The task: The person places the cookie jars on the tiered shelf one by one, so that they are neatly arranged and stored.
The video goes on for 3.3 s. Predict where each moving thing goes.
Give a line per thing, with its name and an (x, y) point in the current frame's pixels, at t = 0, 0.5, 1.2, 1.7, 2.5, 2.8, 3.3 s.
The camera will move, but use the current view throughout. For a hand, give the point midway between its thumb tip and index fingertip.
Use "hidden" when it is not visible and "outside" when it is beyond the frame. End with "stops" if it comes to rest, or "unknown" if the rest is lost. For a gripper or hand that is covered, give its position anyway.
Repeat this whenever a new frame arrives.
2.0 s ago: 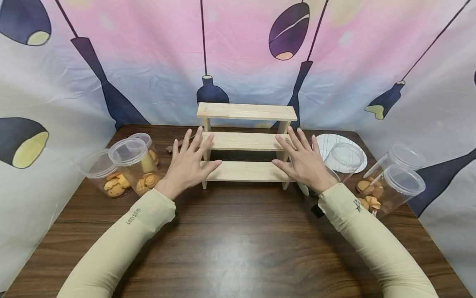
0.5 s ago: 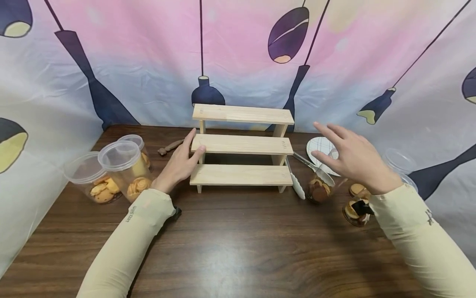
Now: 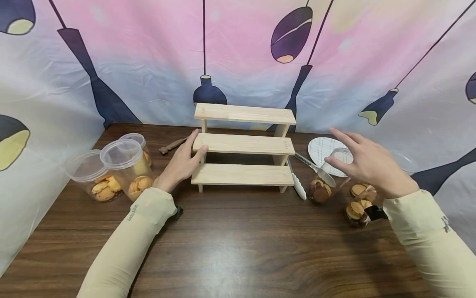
clear jar with chocolate cookies: (330, 176) (330, 176) (331, 176) (331, 176) (341, 159) (343, 139) (328, 110)
right hand: (323, 144) (326, 150) (327, 156) (327, 156) (339, 132) (341, 107) (326, 73)

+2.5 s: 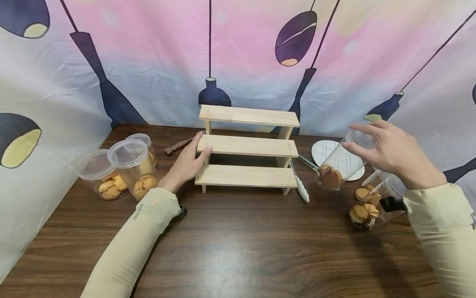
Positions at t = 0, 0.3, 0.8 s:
clear jar with chocolate cookies: (344, 161) (346, 141) (332, 112)
right hand: (343, 135) (345, 110) (329, 76)

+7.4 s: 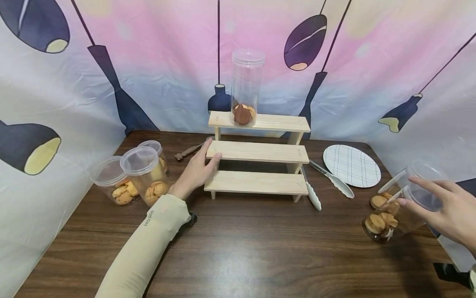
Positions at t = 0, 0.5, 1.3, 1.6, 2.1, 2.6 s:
clear jar with mixed star cookies: (400, 214) (401, 213) (400, 199) (399, 177) (385, 127) (352, 97)
right hand: (401, 186) (401, 186) (406, 164) (404, 142) (391, 92) (351, 59)

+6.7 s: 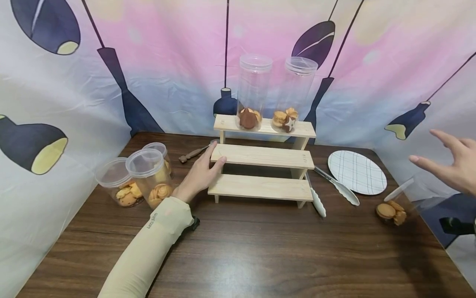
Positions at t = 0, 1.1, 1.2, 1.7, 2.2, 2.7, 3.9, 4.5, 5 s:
clear jar with round sandwich biscuits: (409, 199) (409, 199) (409, 199) (409, 199) (409, 199) (411, 198) (370, 154) (320, 135) (276, 132)
right hand: (423, 144) (421, 166) (421, 167) (418, 167) (417, 170) (417, 169) (367, 123) (310, 105) (263, 100)

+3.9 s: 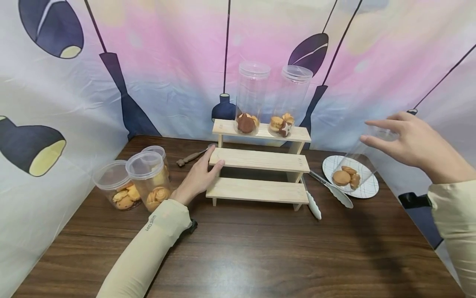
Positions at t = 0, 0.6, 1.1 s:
clear jar with round sandwich biscuits: (362, 156) (315, 137) (274, 135)
right hand: (359, 128) (306, 110) (262, 105)

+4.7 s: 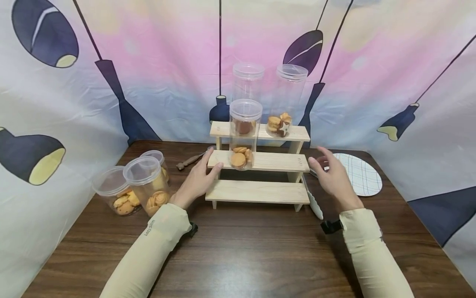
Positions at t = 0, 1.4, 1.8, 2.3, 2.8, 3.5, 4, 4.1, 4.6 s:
clear jar with large golden cookies: (150, 185) (150, 185) (150, 185) (150, 185) (150, 185) (150, 185) (162, 189) stops
left hand: (211, 154) (211, 153) (211, 149) (189, 151) (154, 160) (154, 168) (157, 171) stops
right hand: (308, 151) (297, 156) stops

